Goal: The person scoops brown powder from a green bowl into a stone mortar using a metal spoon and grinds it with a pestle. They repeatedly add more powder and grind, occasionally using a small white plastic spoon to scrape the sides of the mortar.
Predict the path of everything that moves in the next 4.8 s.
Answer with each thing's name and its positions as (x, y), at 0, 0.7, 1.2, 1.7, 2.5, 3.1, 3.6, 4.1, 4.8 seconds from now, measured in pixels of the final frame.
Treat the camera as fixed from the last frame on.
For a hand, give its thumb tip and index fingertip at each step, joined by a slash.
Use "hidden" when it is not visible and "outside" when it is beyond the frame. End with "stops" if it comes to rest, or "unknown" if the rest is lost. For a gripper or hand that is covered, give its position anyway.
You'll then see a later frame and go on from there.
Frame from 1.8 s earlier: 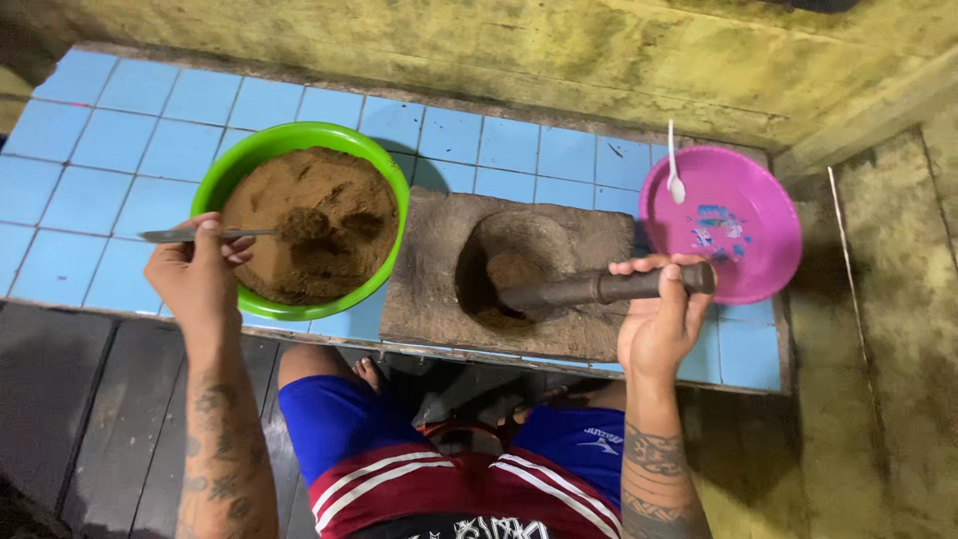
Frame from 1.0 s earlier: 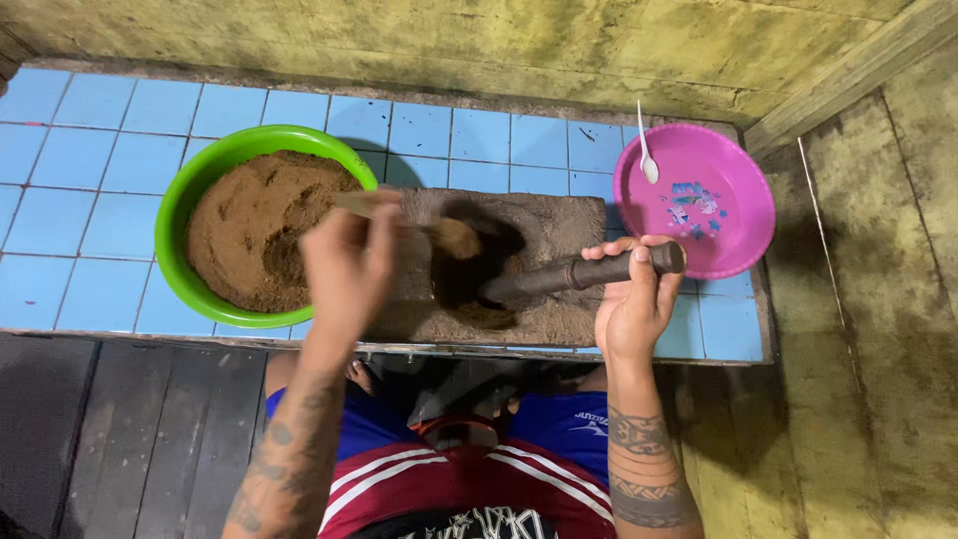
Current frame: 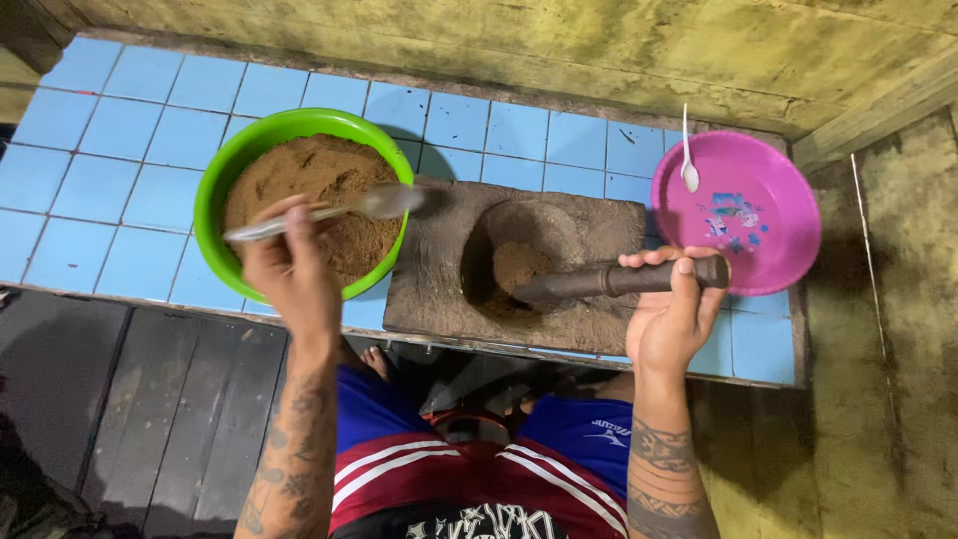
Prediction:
metal spoon: (325, 214) (300, 245) (271, 237) (296, 239) (270, 226) (466, 245) (272, 244) (314, 262) (314, 262)
left hand: (298, 211)/(309, 203) (292, 237)/(294, 237) (253, 231)/(257, 226) (295, 233)/(293, 234) (247, 217)/(254, 214) (467, 248)/(478, 244) (251, 236)/(253, 233) (317, 258)/(258, 231) (469, 269)/(472, 226)
right hand: (687, 264)/(694, 251) (685, 263)/(690, 252) (685, 262)/(691, 249) (686, 262)/(689, 249) (682, 262)/(687, 257) (681, 266)/(688, 254) (686, 263)/(692, 250) (683, 263)/(691, 251) (663, 277)/(644, 234)

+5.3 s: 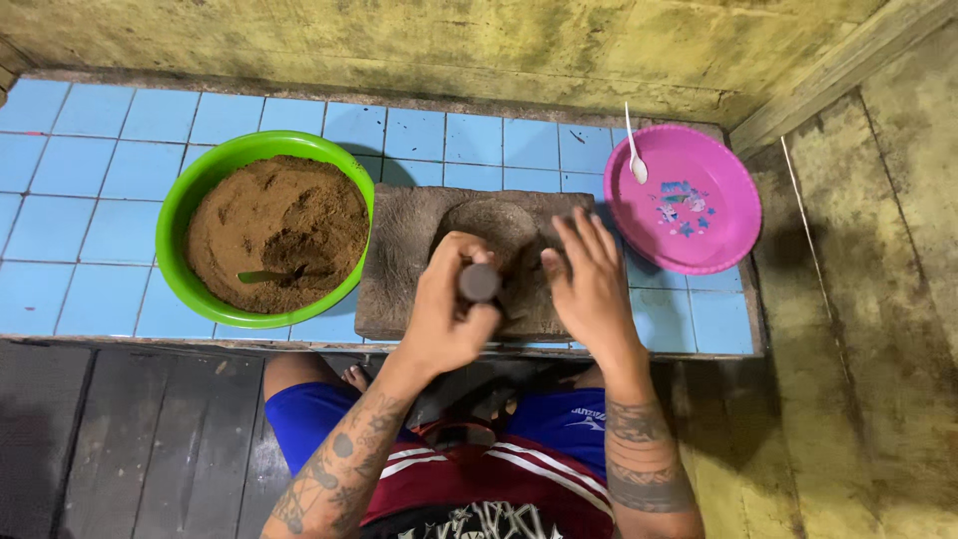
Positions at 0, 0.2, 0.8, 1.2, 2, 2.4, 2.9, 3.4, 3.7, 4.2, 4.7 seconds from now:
dark pestle: (482, 284) (451, 295) (452, 267) (474, 285) (489, 292) (487, 286) (485, 311) (486, 308) (472, 295) (482, 291) (481, 306)
left hand: (480, 298)/(486, 265) (471, 275)/(463, 299) (468, 238)/(465, 270) (505, 283)/(495, 311) (522, 284)/(518, 318) (521, 273)/(511, 310) (521, 324)/(510, 347) (519, 327)/(511, 346) (493, 299)/(484, 330) (510, 297)/(503, 325) (521, 353)/(496, 371)

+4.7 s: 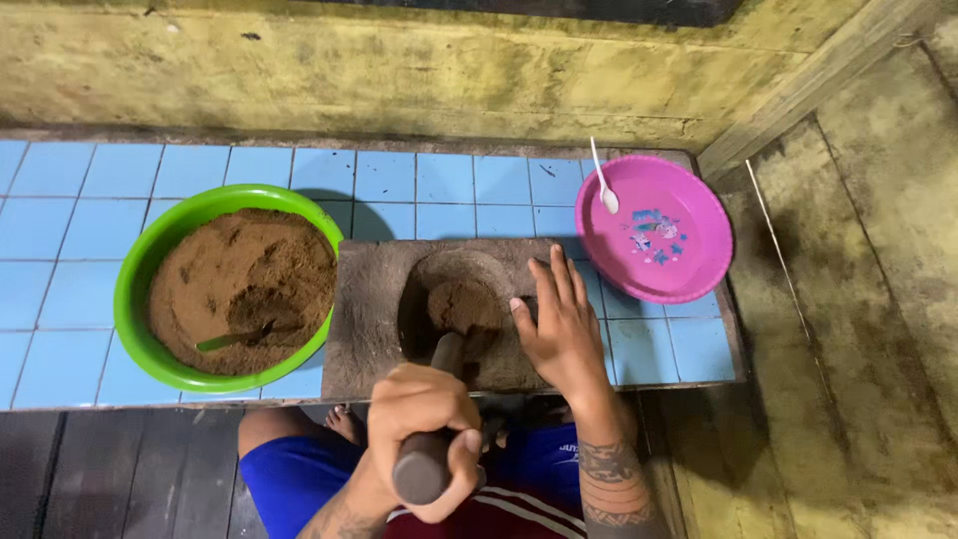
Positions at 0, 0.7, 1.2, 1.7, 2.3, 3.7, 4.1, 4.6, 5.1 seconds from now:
dark pestle: (440, 382) (431, 350) (440, 320) (418, 355) (419, 330) (407, 354) (415, 361) (413, 366) (415, 379)
small white plastic spoon: (600, 177) (600, 177) (600, 177) (600, 177) (597, 166) (505, 296) (499, 290) (492, 304) (485, 314)
left hand: (482, 433)/(458, 452) (459, 353)/(451, 380) (457, 292)/(449, 319) (414, 343)/(412, 377) (409, 329)/(407, 362) (412, 339)/(404, 365) (428, 344)/(417, 380) (402, 366)/(398, 409) (427, 396)/(397, 430)
right hand: (517, 302)/(534, 262) (518, 297)/(534, 260) (515, 300)/(533, 263) (546, 287)/(549, 252) (604, 173)/(599, 169) (507, 301)/(506, 291) (511, 296)/(503, 288) (499, 306)/(491, 303) (501, 325)/(485, 312)

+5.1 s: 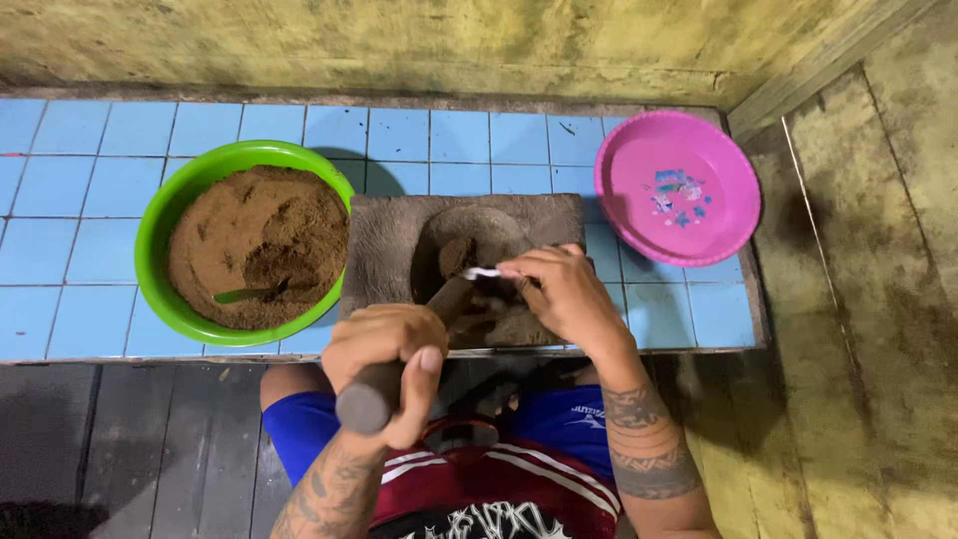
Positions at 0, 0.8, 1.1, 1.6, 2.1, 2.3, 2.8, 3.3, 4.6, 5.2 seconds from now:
dark pestle: (424, 329) (415, 313) (421, 318) (444, 317) (420, 300) (413, 313) (414, 321) (431, 331) (437, 330) (446, 332)
small white plastic spoon: (497, 273) (518, 261) (501, 256) (500, 240) (518, 264) (511, 292) (496, 278) (490, 251) (493, 274) (491, 250)
left hand: (436, 345)/(407, 380) (427, 300)/(412, 339) (442, 312)/(428, 342) (470, 310)/(445, 349) (437, 288)/(421, 324) (429, 312)/(401, 360) (422, 329)/(400, 370) (458, 346)/(430, 386) (469, 359)/(435, 399) (475, 340)/(454, 368)
right hand: (514, 284)/(498, 271) (527, 265)/(526, 268) (515, 261)/(510, 259) (514, 250)/(502, 242) (529, 266)/(525, 269) (535, 293)/(521, 295) (503, 278)/(503, 277) (502, 248)/(501, 250) (497, 267)/(501, 274) (502, 250)/(502, 250)

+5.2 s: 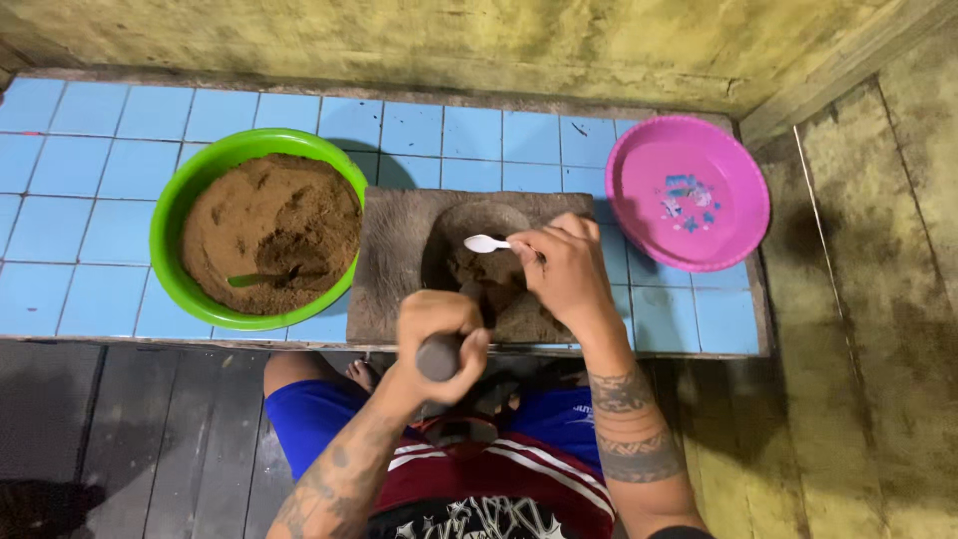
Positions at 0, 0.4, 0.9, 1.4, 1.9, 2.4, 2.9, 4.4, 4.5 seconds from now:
metal spoon: (272, 277) (272, 277) (272, 277) (272, 277) (271, 281) (246, 252) (262, 217) (241, 253) (240, 252)
small white plastic spoon: (503, 244) (506, 250) (513, 248) (526, 245) stops
left hand: (487, 330)/(464, 357) (490, 359)/(470, 333) (455, 377)/(471, 328) (455, 354)/(464, 308) (264, 290)/(232, 279) (219, 235)/(233, 243) (250, 210)/(257, 211) (200, 249)/(211, 250) (202, 249)/(213, 250)
right hand: (513, 246)/(513, 245) (516, 254)/(520, 244) (525, 245)/(527, 245) (540, 246)/(539, 241) stops

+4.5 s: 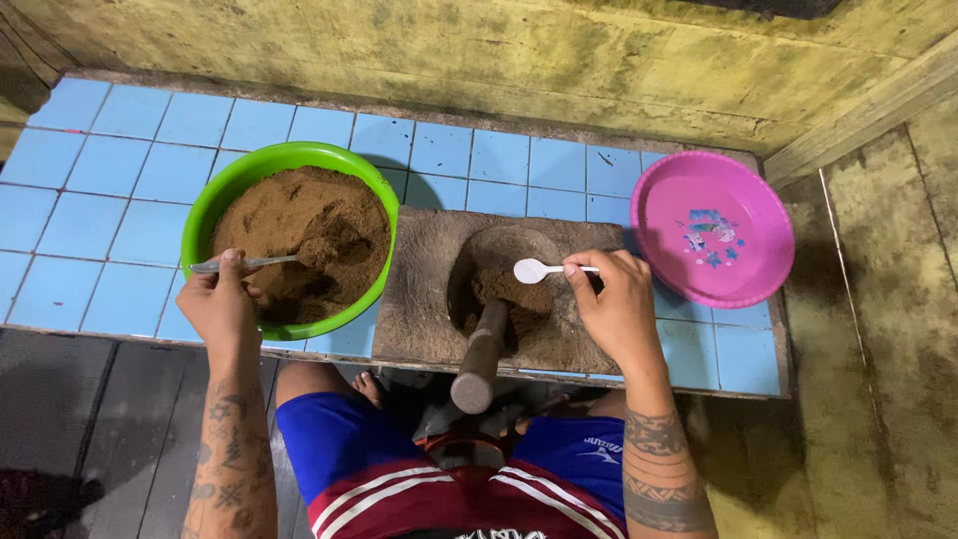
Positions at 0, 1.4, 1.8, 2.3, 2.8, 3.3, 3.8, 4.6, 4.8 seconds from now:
metal spoon: (266, 260) (474, 257) (413, 243) (253, 265) (276, 264) (275, 261) (268, 264) (466, 257) (482, 264)
left hand: (231, 256)/(241, 257) (470, 258)/(476, 258) (383, 230)/(392, 228) (225, 255)/(234, 255) (266, 250)/(275, 259) (242, 259)/(253, 263) (231, 254)/(241, 257) (455, 251)/(457, 250) (470, 269)/(477, 264)

